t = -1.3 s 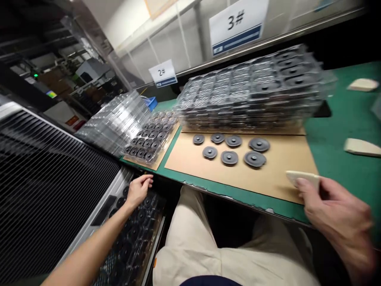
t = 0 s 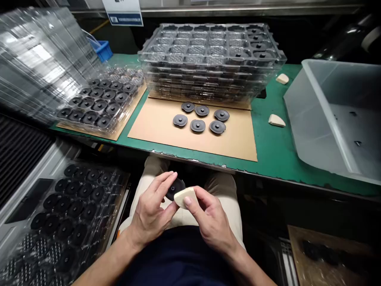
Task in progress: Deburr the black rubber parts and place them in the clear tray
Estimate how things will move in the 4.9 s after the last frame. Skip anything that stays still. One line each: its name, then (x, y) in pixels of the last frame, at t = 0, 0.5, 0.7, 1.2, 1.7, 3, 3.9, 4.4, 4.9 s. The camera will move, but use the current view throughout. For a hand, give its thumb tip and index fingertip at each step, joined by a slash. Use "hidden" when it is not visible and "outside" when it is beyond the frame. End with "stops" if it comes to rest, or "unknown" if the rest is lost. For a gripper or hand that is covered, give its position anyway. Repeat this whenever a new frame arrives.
cream wedge-shaped deburring tool: (185, 196) (181, 196) (197, 177) (186, 197) (186, 198) (180, 198) (168, 209) (168, 208) (174, 196)
black oval rubber part: (174, 189) (168, 197) (160, 189) (166, 197) (167, 200) (171, 212) (165, 221) (165, 218) (163, 203)
left hand: (178, 201)/(179, 175) (165, 205)/(166, 178) (158, 194)/(158, 174) (167, 206)/(162, 179) (159, 194)/(165, 178) (165, 196)/(179, 193) (164, 195)/(177, 205) (164, 195)/(177, 203) (158, 191)/(168, 185)
right hand: (184, 197)/(179, 200) (182, 192)/(177, 198) (194, 180)/(192, 181) (187, 202)/(186, 208) (186, 202)/(184, 207) (184, 205)/(179, 202) (175, 210)/(164, 203) (175, 208)/(164, 205) (176, 199)/(175, 204)

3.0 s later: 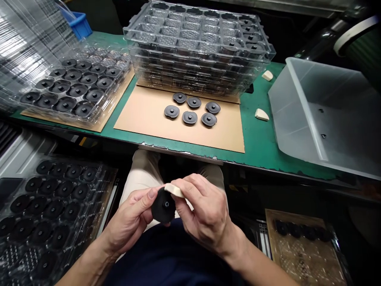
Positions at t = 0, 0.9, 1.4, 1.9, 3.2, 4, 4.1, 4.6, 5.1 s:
cream wedge-shaped deburring tool: (174, 190) (161, 202) (161, 201) (167, 188) (169, 184) (166, 191) (160, 194) (175, 179) (169, 191)
black oval rubber part: (164, 205) (157, 215) (157, 212) (154, 196) (151, 187) (157, 199) (156, 204) (156, 189) (154, 196)
left hand: (158, 189)/(173, 185) (157, 188)/(170, 197) (157, 188)/(170, 195) (150, 184)/(160, 178) (151, 198)/(145, 172) (149, 194)/(156, 181) (149, 190)/(159, 181) (148, 185)/(155, 170) (144, 188)/(158, 178)
right hand: (177, 197)/(173, 195) (169, 202)/(156, 197) (168, 201)/(157, 198) (169, 191)/(168, 197) (169, 185)/(170, 193) (168, 195)/(163, 190) (167, 194)/(160, 190) (177, 183)/(168, 179) (173, 195)/(168, 197)

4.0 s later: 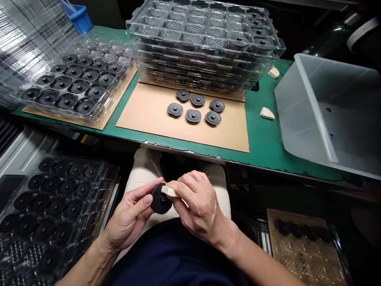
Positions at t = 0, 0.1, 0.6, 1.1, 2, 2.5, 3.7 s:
cream wedge-shaped deburring tool: (170, 191) (164, 194) (180, 179) (174, 191) (161, 194) (155, 207) (163, 191)
black oval rubber part: (161, 199) (160, 204) (159, 189) (158, 196) (158, 202) (160, 215) (147, 184)
left hand: (153, 194)/(159, 180) (153, 189)/(162, 181) (151, 184)/(158, 169) (148, 188)/(162, 177) (152, 182)/(167, 187) (156, 186)/(168, 198) (148, 197)/(139, 169)
right hand: (172, 195)/(167, 190) (171, 194)/(164, 189) (182, 183)/(173, 179) (178, 196)/(172, 198) (168, 197)/(161, 193) (165, 205)/(154, 202) (161, 192)/(170, 204)

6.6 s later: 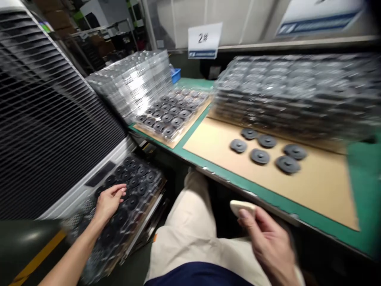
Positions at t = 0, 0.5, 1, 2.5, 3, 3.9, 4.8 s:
cream wedge-shaped deburring tool: (242, 208) (246, 227) (249, 248) (258, 244) (257, 239) (252, 237) (247, 225)
black oval rubber part: (238, 145) (240, 146) (220, 194) (224, 224) (220, 220) (219, 225) (225, 233)
left hand: (128, 186)/(128, 185) (248, 145)/(244, 136) (229, 183)/(234, 181) (237, 236)/(228, 202) (224, 218)/(223, 198) (221, 208)/(235, 213) (226, 214)/(240, 220)

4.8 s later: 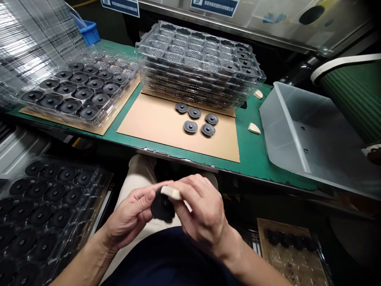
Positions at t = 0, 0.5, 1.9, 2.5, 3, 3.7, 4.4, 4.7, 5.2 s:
cream wedge-shaped deburring tool: (171, 192) (174, 185) (157, 207) (165, 189) (165, 197) (170, 187) (175, 188) (161, 188) (160, 194)
black oval rubber part: (163, 204) (161, 189) (161, 217) (153, 182) (154, 189) (158, 199) (158, 192) (155, 181) (154, 206)
left hand: (156, 190)/(170, 188) (151, 182)/(160, 173) (158, 191)/(169, 203) (152, 195)/(146, 167) (143, 186)/(152, 172) (150, 189)/(160, 181) (150, 189)/(154, 178) (157, 199)/(148, 175) (146, 195)/(159, 187)
right hand: (176, 201)/(167, 195) (172, 192)/(168, 193) (164, 205)/(150, 204) (163, 188)/(164, 196) (166, 194)/(166, 201) (171, 191)/(170, 195) (172, 191)/(176, 199) (161, 190)/(165, 201) (163, 198)/(159, 197)

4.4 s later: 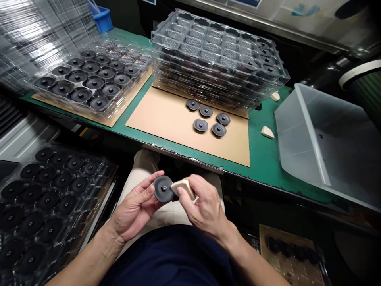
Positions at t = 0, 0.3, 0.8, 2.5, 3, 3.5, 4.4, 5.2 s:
cream wedge-shaped deburring tool: (183, 188) (170, 186) (169, 193) hidden hidden (241, 147) (198, 192) (208, 189)
black oval rubber part: (164, 189) (162, 178) (160, 203) (89, 53) (140, 57) stops
black oval rubber part: (192, 105) (192, 105) (192, 105) (192, 105) (192, 105) (192, 105) (180, 194) (164, 184)
left hand: (157, 186)/(162, 175) (165, 197)/(157, 172) (153, 192)/(167, 185) (102, 53)/(98, 52) (135, 51)/(134, 51) (184, 96)/(183, 92) (177, 209)/(190, 182) (174, 187)/(172, 171)
right hand: (180, 190)/(183, 198) (170, 189)/(173, 200) (171, 197)/(167, 195) unknown

